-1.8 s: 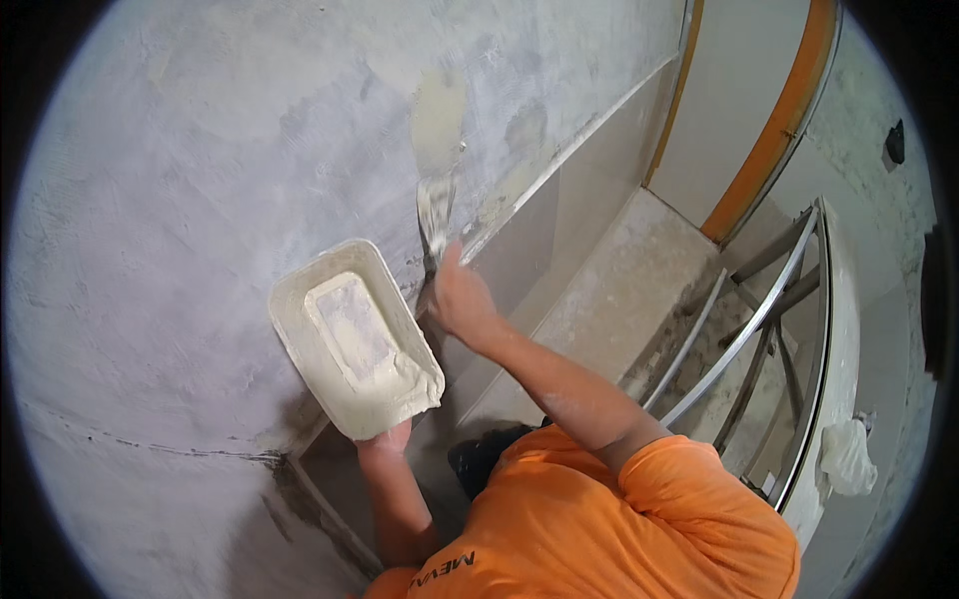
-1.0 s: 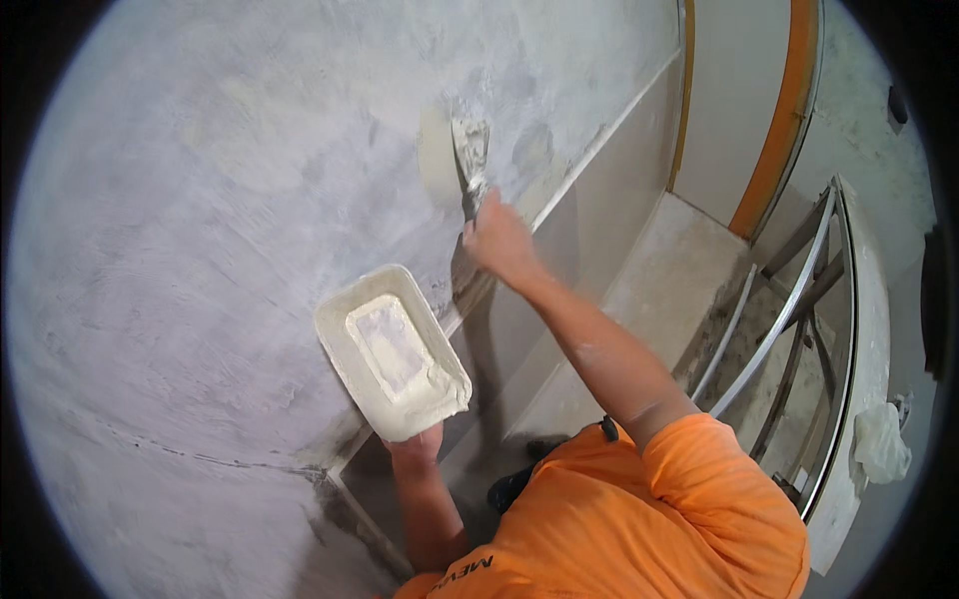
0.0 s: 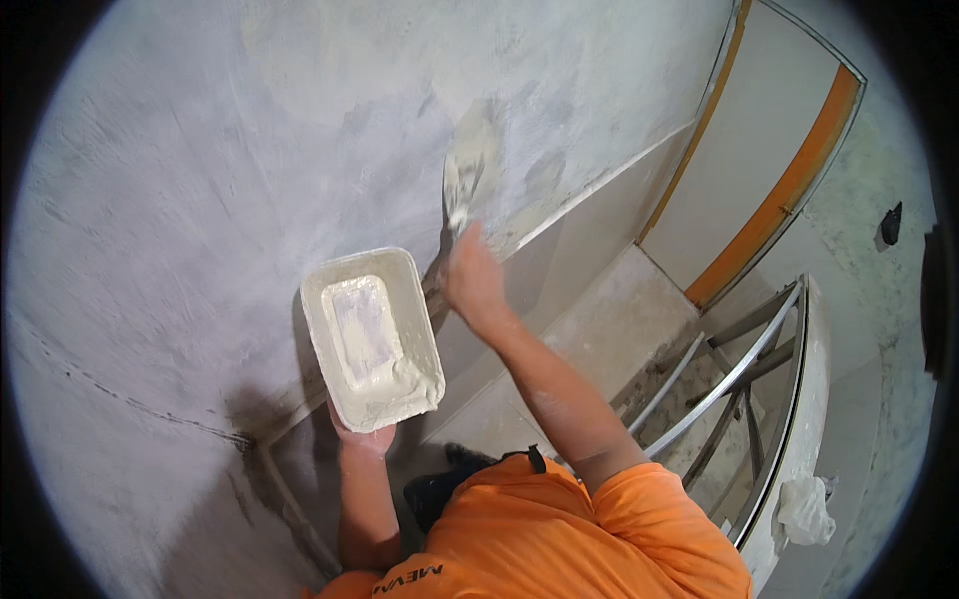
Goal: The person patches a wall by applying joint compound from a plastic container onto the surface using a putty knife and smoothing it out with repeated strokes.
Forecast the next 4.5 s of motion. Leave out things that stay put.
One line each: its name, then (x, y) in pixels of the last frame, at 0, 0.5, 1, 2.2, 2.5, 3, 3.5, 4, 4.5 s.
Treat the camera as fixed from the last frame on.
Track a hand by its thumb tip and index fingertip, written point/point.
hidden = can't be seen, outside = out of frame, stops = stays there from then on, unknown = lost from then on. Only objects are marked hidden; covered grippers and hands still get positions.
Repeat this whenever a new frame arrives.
white plastic container: (372, 338) (372, 330) (367, 335) (359, 333) (378, 328) (378, 329) (402, 329) (358, 336) (280, 331)
metal putty knife: (458, 210) (477, 285) (457, 218) (447, 331) (493, 244) (464, 259) (505, 353) (458, 381) (465, 376)
left hand: (329, 376)/(352, 343) (329, 361)/(353, 333) (396, 382)/(374, 346) (342, 372)/(342, 340) (331, 361)/(358, 328) (332, 361)/(360, 331) (363, 358)/(393, 333) (381, 400)/(349, 345) (265, 418)/(275, 334)
right hand: (449, 261)/(472, 236) (476, 332)/(493, 312) (448, 278)/(471, 252) (455, 371)/(466, 353) (483, 293)/(503, 273) (459, 303)/(477, 280) (508, 410)/(503, 390) (475, 435)/(478, 399) (503, 423)/(499, 399)

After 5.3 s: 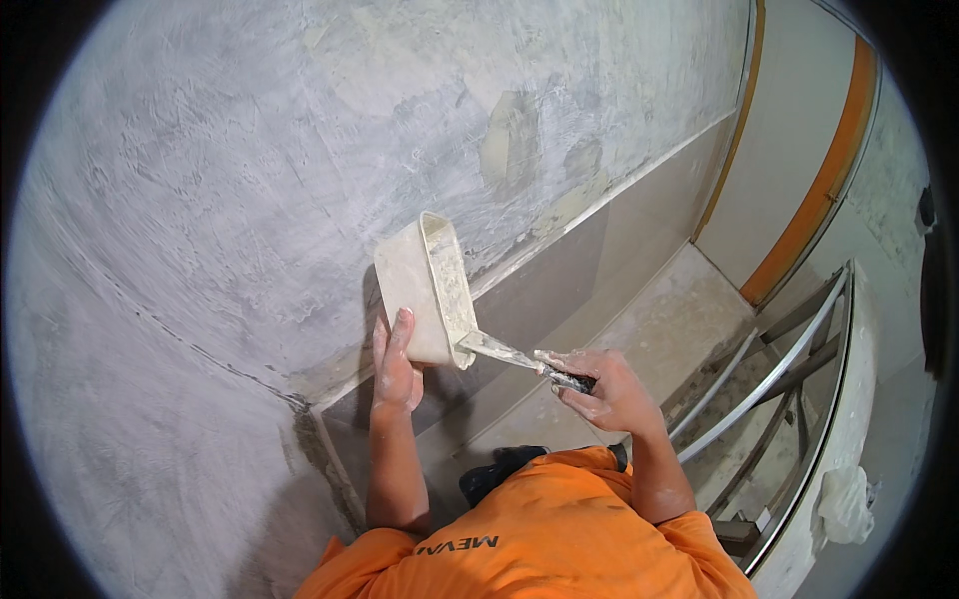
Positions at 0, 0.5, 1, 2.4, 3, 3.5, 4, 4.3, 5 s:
white plastic container: (426, 291) (440, 290) (382, 290) (289, 360) (302, 362) (398, 336) (442, 311) (412, 307) (384, 312)
metal putty knife: (524, 361) (551, 372) (596, 333) (521, 277) (487, 301) (602, 262) (552, 296) (501, 340) (542, 342)
left hand: (400, 308)/(399, 292) (434, 303)/(409, 298) (349, 337)/(360, 300) (256, 388)/(263, 343) (263, 393)/(272, 354) (346, 367)/(369, 334) (404, 333)/(432, 313) (385, 351)/(398, 316) (344, 361)/(365, 321)
right hand: (565, 391)/(549, 362) (587, 399)/(567, 372) (619, 352)/(595, 360) (536, 287)/(541, 278) (494, 305)/(497, 292) (607, 279)/(608, 289) (566, 303)/(550, 314) (517, 366)/(516, 332) (554, 369)/(540, 362)

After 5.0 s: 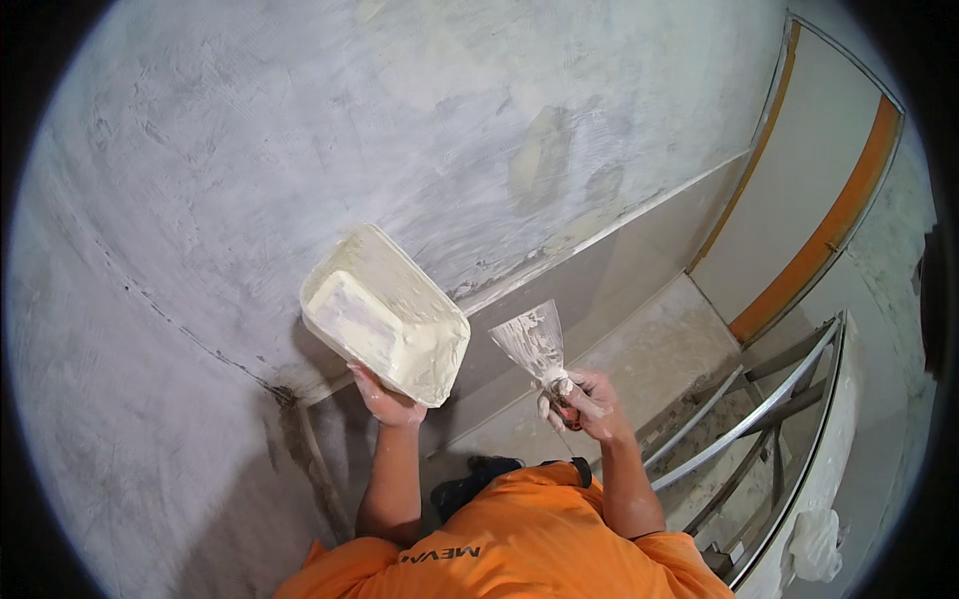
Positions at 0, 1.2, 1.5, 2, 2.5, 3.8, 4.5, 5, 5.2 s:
white plastic container: (385, 314) (441, 320) (469, 325) (470, 332) (440, 319) (366, 318) (382, 320) (384, 313) (403, 316)
metal putty knife: (545, 364) (541, 374) (535, 391) (546, 405) (575, 338) (556, 290) (541, 302) (497, 319) (575, 275)
left hand: (339, 361)/(364, 321) (433, 356)/(409, 312) (467, 347)/(442, 313) (466, 338)/(444, 320) (409, 341)/(409, 317) (356, 381)/(329, 335) (329, 353)/(349, 329) (357, 338)/(360, 320) (405, 353)/(375, 322)
right hand: (556, 392)/(541, 384) (568, 405)/(563, 375) (562, 413)/(553, 391) (594, 418)/(570, 406) (584, 360)/(570, 357) (534, 316)/(542, 313) (526, 335)/(532, 327) (501, 348)/(511, 338) (558, 306)/(562, 299)

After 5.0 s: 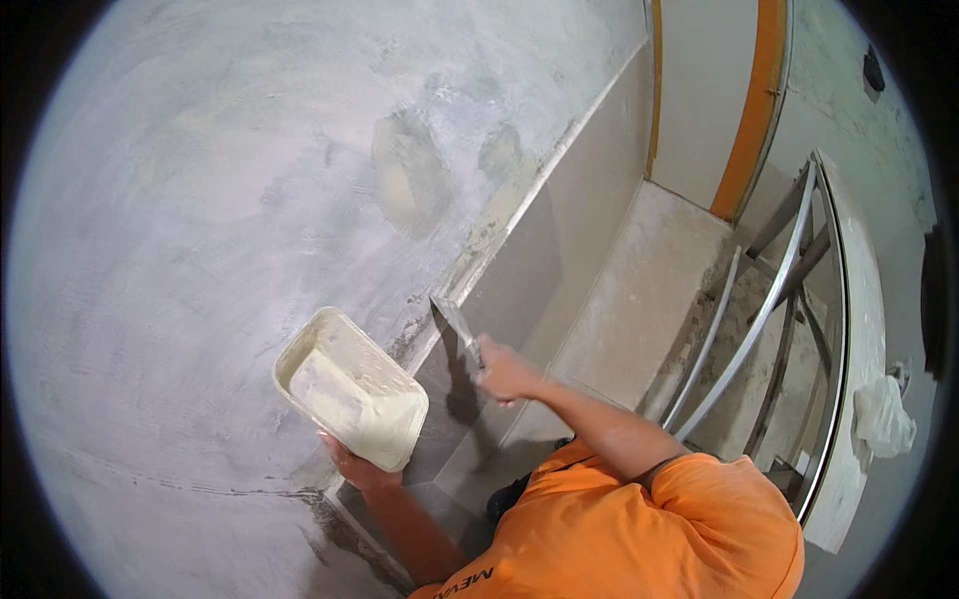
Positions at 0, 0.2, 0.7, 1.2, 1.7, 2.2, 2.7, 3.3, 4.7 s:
white plastic container: (349, 388) (365, 385) (416, 360) (386, 363) (354, 378) (358, 383) (367, 377) (372, 374) (342, 391)
metal putty knife: (463, 335) (518, 256) (486, 322) (498, 370) (491, 394) (513, 381) (519, 360) (500, 395) (454, 308)
left hand: (332, 426)/(336, 401) (381, 419)/(345, 400) (371, 394)/(396, 362) (381, 422)/(381, 367) (352, 445)/(362, 380) (347, 444)/(358, 385) (350, 437)/(358, 384) (368, 423)/(361, 391) (353, 438)/(331, 411)
right hand: (479, 362)/(486, 347) (516, 296)/(517, 285) (505, 358)/(501, 349) (516, 381)/(520, 397) (521, 417)/(518, 407) (542, 402)/(542, 388) (560, 395)/(551, 372) (544, 416)/(533, 389) (450, 342)/(463, 325)

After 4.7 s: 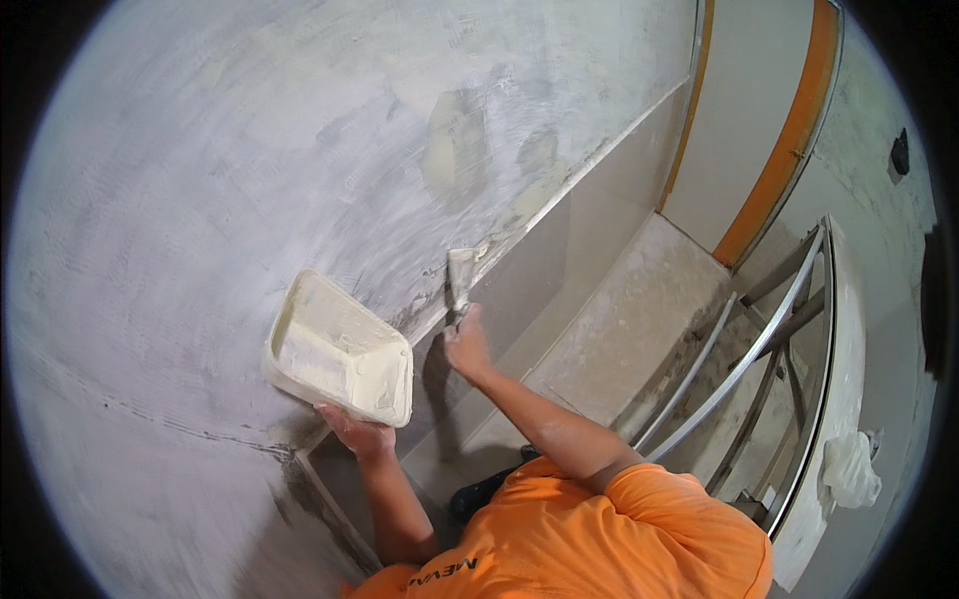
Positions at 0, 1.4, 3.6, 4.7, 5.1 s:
white plastic container: (339, 349) (376, 359) (323, 401) (331, 388) (351, 392)
metal putty knife: (460, 291) (477, 275) (481, 409) (488, 350) (469, 372)
left hand: (343, 398)/(321, 368) (421, 404)/(374, 381) (312, 468)/(317, 410) (326, 451)/(324, 399) (319, 435)/(333, 393)
right hand: (450, 323)/(465, 309) (466, 302)/(478, 295) (503, 420)/(500, 414) (505, 376)/(496, 354) (499, 388)/(488, 377)

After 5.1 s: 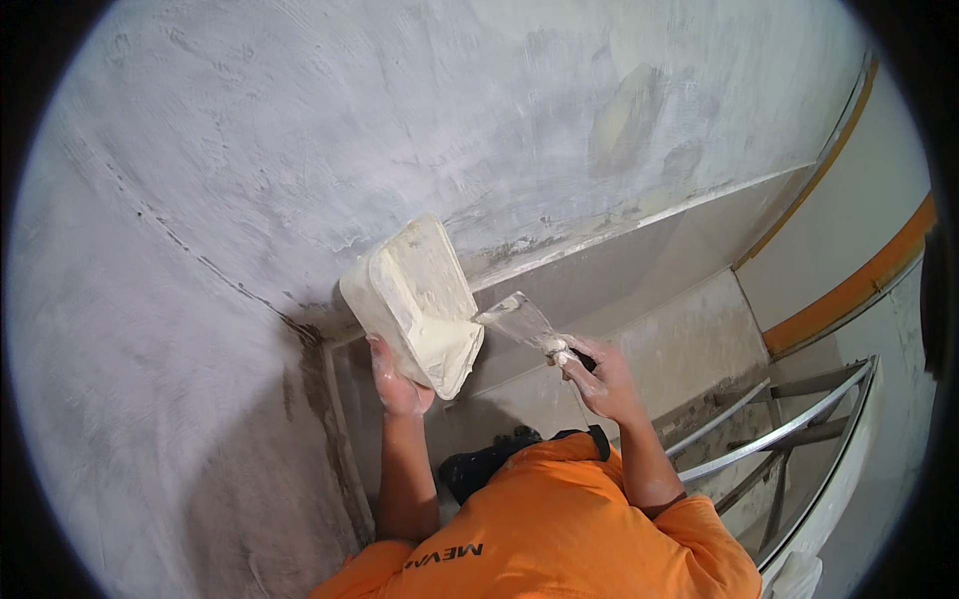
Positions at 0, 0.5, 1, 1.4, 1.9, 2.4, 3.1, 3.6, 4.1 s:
white plastic container: (414, 305) (414, 307) (410, 300) (418, 300) (409, 302) (406, 296) (394, 301) (406, 301) (396, 300)
metal putty knife: (541, 334) (531, 347) (516, 377) (534, 356) (567, 333) (565, 295) (549, 252) (609, 272) (556, 276)
left hand: (363, 336)/(391, 299) (373, 342)/(391, 310) (388, 340)/(381, 306) (409, 347)/(378, 307) (380, 346)/(373, 306) (375, 337)/(371, 303) (365, 343)/(361, 308) (379, 336)/(378, 306) (368, 339)/(362, 314)
right hand: (564, 361)/(556, 347) (555, 373)/(550, 361) (544, 395)/(544, 412) (560, 365)/(543, 382) (570, 354)/(561, 355) (590, 306)/(584, 291) (575, 258)/(581, 248) (620, 287)/(622, 304) (530, 299)/(539, 297)

